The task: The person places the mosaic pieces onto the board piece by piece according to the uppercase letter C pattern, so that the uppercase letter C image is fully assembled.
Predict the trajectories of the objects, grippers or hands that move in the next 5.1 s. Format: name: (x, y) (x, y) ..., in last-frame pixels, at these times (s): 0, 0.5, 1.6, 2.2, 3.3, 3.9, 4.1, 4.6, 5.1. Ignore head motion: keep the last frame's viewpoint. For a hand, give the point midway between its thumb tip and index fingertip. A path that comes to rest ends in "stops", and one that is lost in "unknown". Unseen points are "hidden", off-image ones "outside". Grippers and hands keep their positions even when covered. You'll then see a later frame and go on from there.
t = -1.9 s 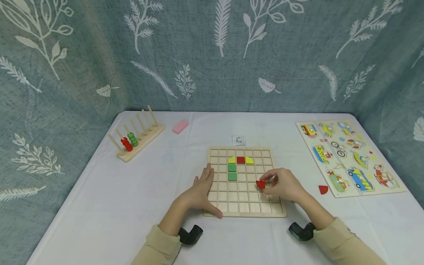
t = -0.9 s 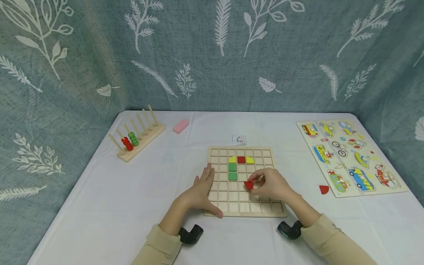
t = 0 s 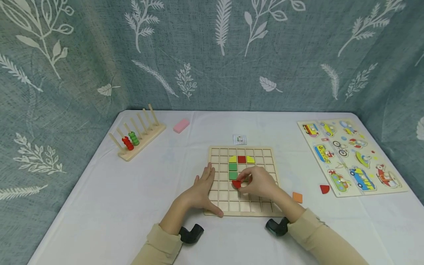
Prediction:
right hand: (229, 185) (226, 185) (225, 184) (229, 182) (248, 182) (260, 183) (264, 184) (274, 188) (278, 190)

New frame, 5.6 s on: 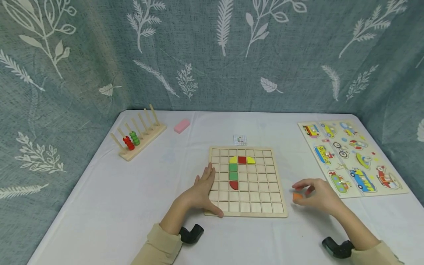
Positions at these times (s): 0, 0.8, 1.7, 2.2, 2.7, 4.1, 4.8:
orange square mosaic piece: (297, 197) (298, 198) (298, 199) (298, 198) (294, 196) (270, 190) (255, 187)
right hand: (282, 193) (287, 198) (288, 199) (287, 199) (285, 197) (260, 190) (247, 188)

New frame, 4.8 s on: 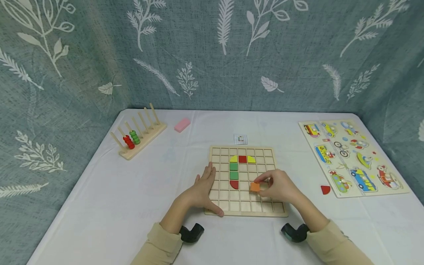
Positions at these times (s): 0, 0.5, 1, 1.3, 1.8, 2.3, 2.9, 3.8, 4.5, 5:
orange square mosaic piece: (255, 187) (249, 185) (245, 184) stops
right hand: (247, 187) (242, 185) (238, 184) (236, 184) (236, 184) (236, 185) (239, 183) (253, 180) (272, 181) (285, 182)

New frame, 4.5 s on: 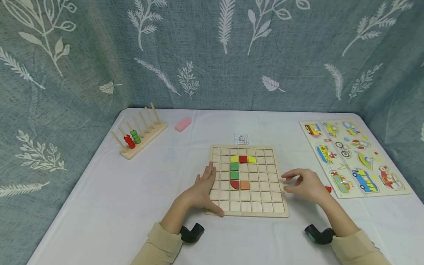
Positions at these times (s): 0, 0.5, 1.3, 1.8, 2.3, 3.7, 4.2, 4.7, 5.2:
red quarter-circle mosaic piece: (328, 189) (328, 189) (328, 189) (328, 189) (326, 190) (324, 190) (323, 189) (313, 189) (301, 188)
right hand: (272, 181) (286, 183) (304, 186) (310, 187) (312, 187) (312, 190) (310, 189) (301, 188) (289, 188)

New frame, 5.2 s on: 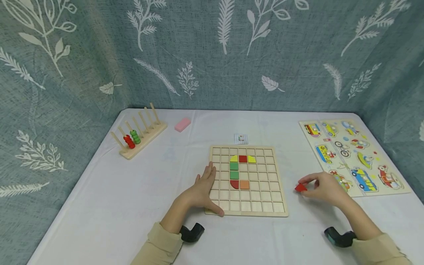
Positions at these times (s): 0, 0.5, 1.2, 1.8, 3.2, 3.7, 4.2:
red quarter-circle mosaic piece: (300, 188) (289, 187) (276, 186) (266, 185) (255, 184) stops
right hand: (289, 187) (278, 186) (266, 186) (256, 185) (245, 183) stops

